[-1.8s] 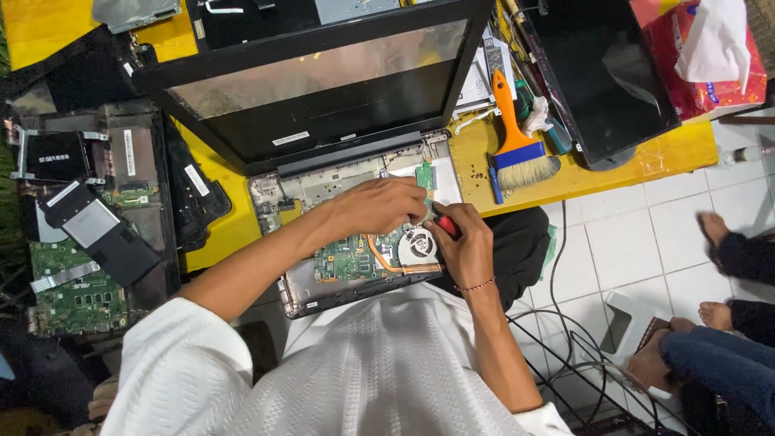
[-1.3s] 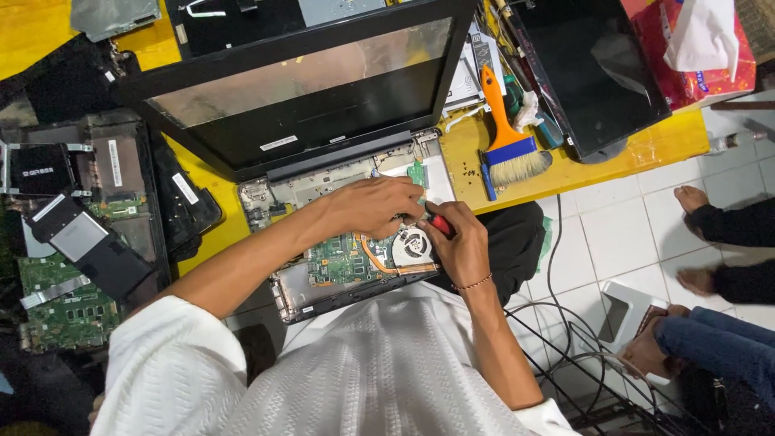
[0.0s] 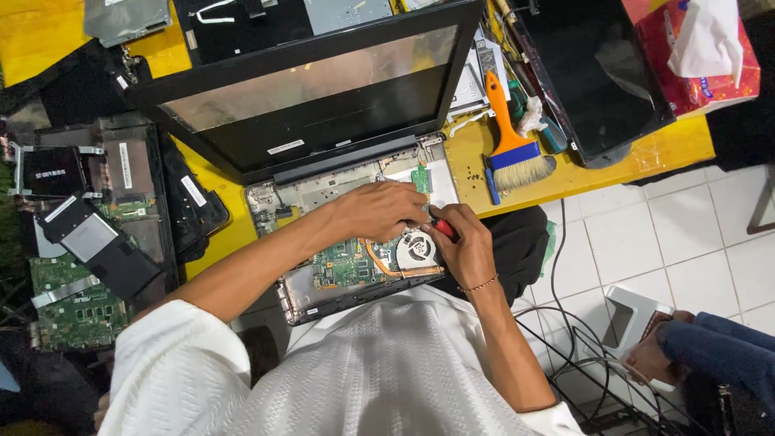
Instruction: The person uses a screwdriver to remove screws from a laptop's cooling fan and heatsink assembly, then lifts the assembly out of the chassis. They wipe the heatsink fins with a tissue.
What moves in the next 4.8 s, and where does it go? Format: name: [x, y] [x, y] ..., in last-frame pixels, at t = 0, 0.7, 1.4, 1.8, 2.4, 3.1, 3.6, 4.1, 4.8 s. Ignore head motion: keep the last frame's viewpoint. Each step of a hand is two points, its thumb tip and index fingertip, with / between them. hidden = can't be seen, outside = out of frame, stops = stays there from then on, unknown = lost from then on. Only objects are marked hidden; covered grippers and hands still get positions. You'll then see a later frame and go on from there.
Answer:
red-handled screwdriver: [443, 226] [442, 227] [441, 227] [442, 228] [434, 215] [413, 217] [440, 224] [472, 231] [457, 267]
left hand: [401, 222]/[406, 228] [398, 218]/[401, 228] [399, 220]/[398, 228] [397, 220]/[401, 228] [394, 221]/[418, 207] [389, 224]/[400, 205] [392, 227]/[399, 207] [387, 213]/[395, 197] [376, 216]/[380, 202]
right hand: [423, 227]/[430, 211] [423, 227]/[430, 213] [422, 226]/[429, 213] [422, 228]/[428, 213] [416, 223]/[424, 205] [416, 222]/[417, 214] [417, 220]/[418, 213] [449, 231]/[459, 229] [423, 269]/[435, 260]

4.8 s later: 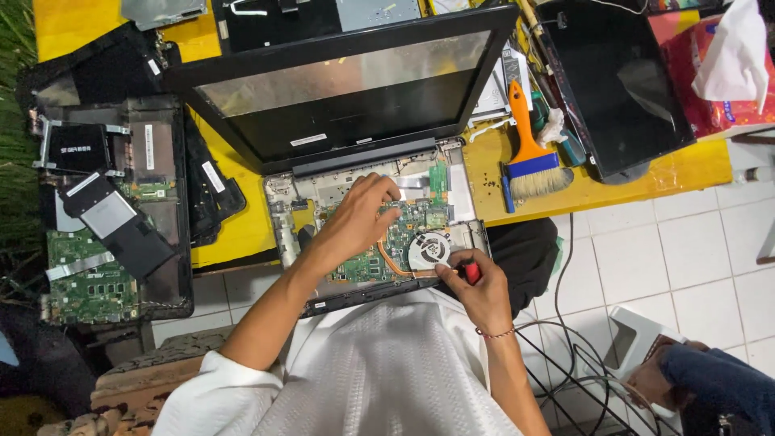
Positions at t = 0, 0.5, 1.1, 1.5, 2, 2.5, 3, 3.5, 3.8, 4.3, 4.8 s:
red-handled screwdriver: [470, 271] [476, 257] [478, 239] [462, 213] [413, 186] [407, 185] [402, 213] [397, 241] [393, 257] stops
green motherboard with cooling fan and copper heatsink: [385, 243] [378, 238] [393, 235] [405, 235] [388, 233] [391, 229] [389, 226] [391, 221] stops
left hand: [394, 214]/[399, 200] [384, 209]/[388, 197] [365, 225]/[365, 208] [373, 257]/[360, 239] [382, 292]/[362, 254] [384, 301]/[369, 251] [377, 299]/[368, 252] [348, 243]/[353, 237] [349, 240]/[357, 232] stops
right hand: [435, 270]/[448, 263] [444, 250]/[454, 244] [458, 229]/[455, 226] [434, 206]/[431, 200] [392, 193]/[389, 180] [387, 186]/[388, 180] [384, 189]/[391, 179] [401, 221]/[393, 211] [382, 254]/[368, 238] [386, 259]/[368, 237] [390, 259]/[370, 236]

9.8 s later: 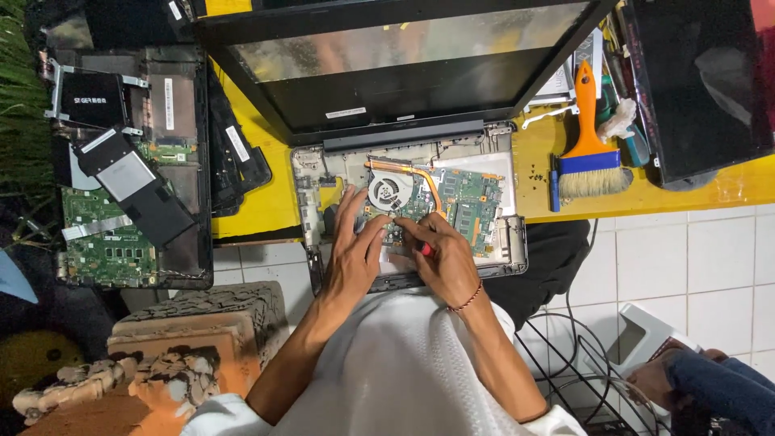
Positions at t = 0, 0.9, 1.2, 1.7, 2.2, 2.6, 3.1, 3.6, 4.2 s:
left hand: [383, 228]/[390, 220] [382, 228]/[389, 220] [382, 229]/[390, 221] [357, 224]/[376, 206] [358, 216]/[365, 199] [377, 214]/[362, 196] [386, 218]/[390, 215] stops
right hand: [417, 253]/[399, 224] [418, 251]/[400, 226] [418, 252]/[399, 223] [418, 251]/[399, 222] [414, 251]/[398, 223] [408, 238]/[397, 222] [408, 243]/[396, 224] [415, 260]/[398, 226] [413, 254]/[396, 220]

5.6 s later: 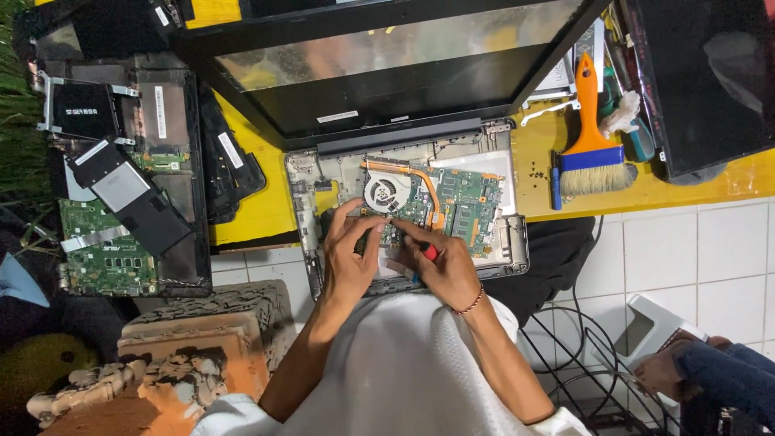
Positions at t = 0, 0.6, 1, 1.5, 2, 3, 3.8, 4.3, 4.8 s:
red-handled screwdriver: [429, 251] [433, 248] [423, 232] [418, 215] [459, 204] [501, 207] [456, 181] [443, 176] [430, 173]
left hand: [376, 226]/[386, 224] [370, 222]/[381, 219] [362, 221]/[367, 209] [361, 222]/[363, 205] [362, 213]/[356, 190] [374, 209]/[368, 189] [356, 199]/[361, 188] [345, 199]/[355, 191] [351, 202]/[361, 192]
right hand: [408, 244]/[390, 224] [410, 242]/[396, 228] [399, 222]/[402, 216] [394, 216]/[398, 216] [441, 190]/[437, 186] [476, 200]/[471, 188] [431, 181]/[431, 172] [417, 184]/[420, 175] [416, 185]/[422, 176]

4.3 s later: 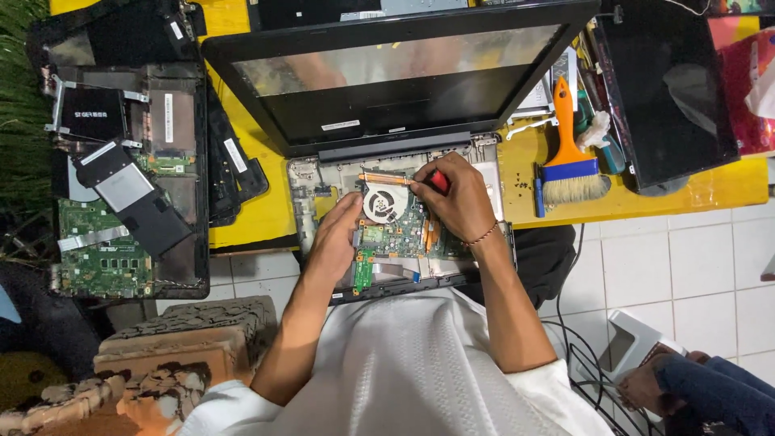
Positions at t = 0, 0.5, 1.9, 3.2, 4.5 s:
red-handled screwdriver: [437, 180] [424, 178] [497, 232] [482, 215] [449, 217]
left hand: [344, 202]/[352, 196] [349, 205]/[359, 197] [368, 210]/[366, 194] [380, 202]/[359, 189] [377, 223]/[357, 206]
right hand: [413, 187]/[416, 179] [412, 189]/[417, 181] [473, 219]/[470, 214] [467, 205]/[462, 200] [427, 213]/[438, 210]

